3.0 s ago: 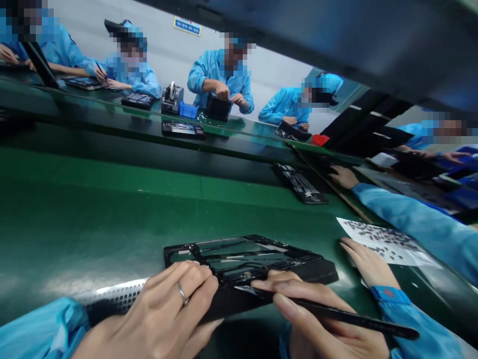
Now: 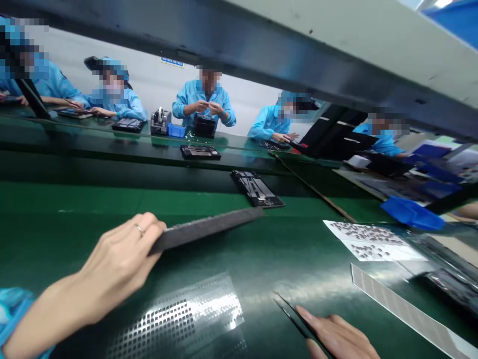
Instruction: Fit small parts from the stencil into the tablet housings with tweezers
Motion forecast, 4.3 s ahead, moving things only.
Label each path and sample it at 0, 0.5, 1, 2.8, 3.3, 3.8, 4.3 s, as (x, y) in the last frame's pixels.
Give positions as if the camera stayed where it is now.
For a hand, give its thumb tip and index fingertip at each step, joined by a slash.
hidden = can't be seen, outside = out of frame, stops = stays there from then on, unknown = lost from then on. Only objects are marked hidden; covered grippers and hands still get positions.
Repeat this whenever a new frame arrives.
black open tablet housing: (205, 229) (126, 178) (79, 184) stops
black tweezers: hidden hidden (257, 314) hidden hidden (235, 307) (230, 307)
left hand: (156, 237)/(165, 234) (147, 190)/(144, 187) (149, 230)/(150, 219) (182, 325)/(188, 310) (176, 325)/(189, 309) (166, 333)/(189, 315) (160, 336)/(190, 317)

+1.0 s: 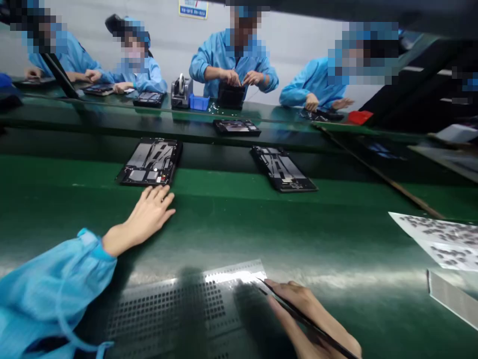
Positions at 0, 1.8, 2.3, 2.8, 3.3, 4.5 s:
black tweezers: (306, 319) hidden hidden (271, 301) (266, 300) (273, 192)
left hand: (175, 209)/(175, 198) (209, 301)/(215, 289) (204, 299)/(216, 288) (195, 306)/(217, 295) (190, 309)/(219, 298) (203, 214)/(206, 201)

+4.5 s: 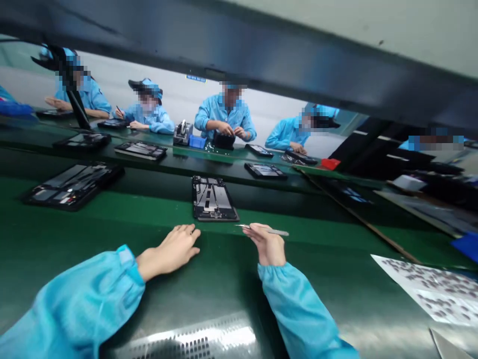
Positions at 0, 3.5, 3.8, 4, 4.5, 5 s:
black open tablet housing: (214, 199) (236, 322) (244, 307) (275, 308) (313, 291) (280, 326)
black tweezers: (264, 230) hidden outside outside (406, 281) outside
left hand: (195, 250)/(199, 235) outside/(228, 358) unknown

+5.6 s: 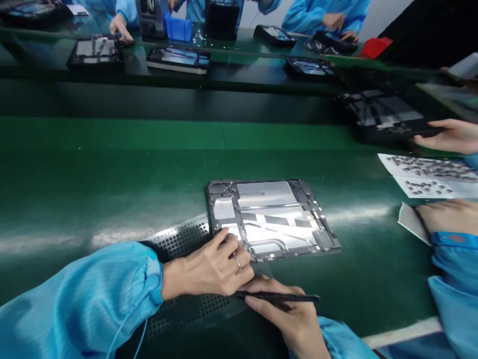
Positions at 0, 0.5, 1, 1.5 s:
black open tablet housing: (269, 219) (269, 218) (275, 220) (289, 220)
black tweezers: (278, 296) (279, 296) (326, 287) hidden
left hand: (243, 264)/(239, 265) (244, 263)/(241, 265) (240, 265)/(246, 258) (227, 264)/(239, 239)
right hand: (246, 296)/(241, 292) (245, 296)/(242, 294) (291, 288)/(297, 284) (345, 259)/(379, 257)

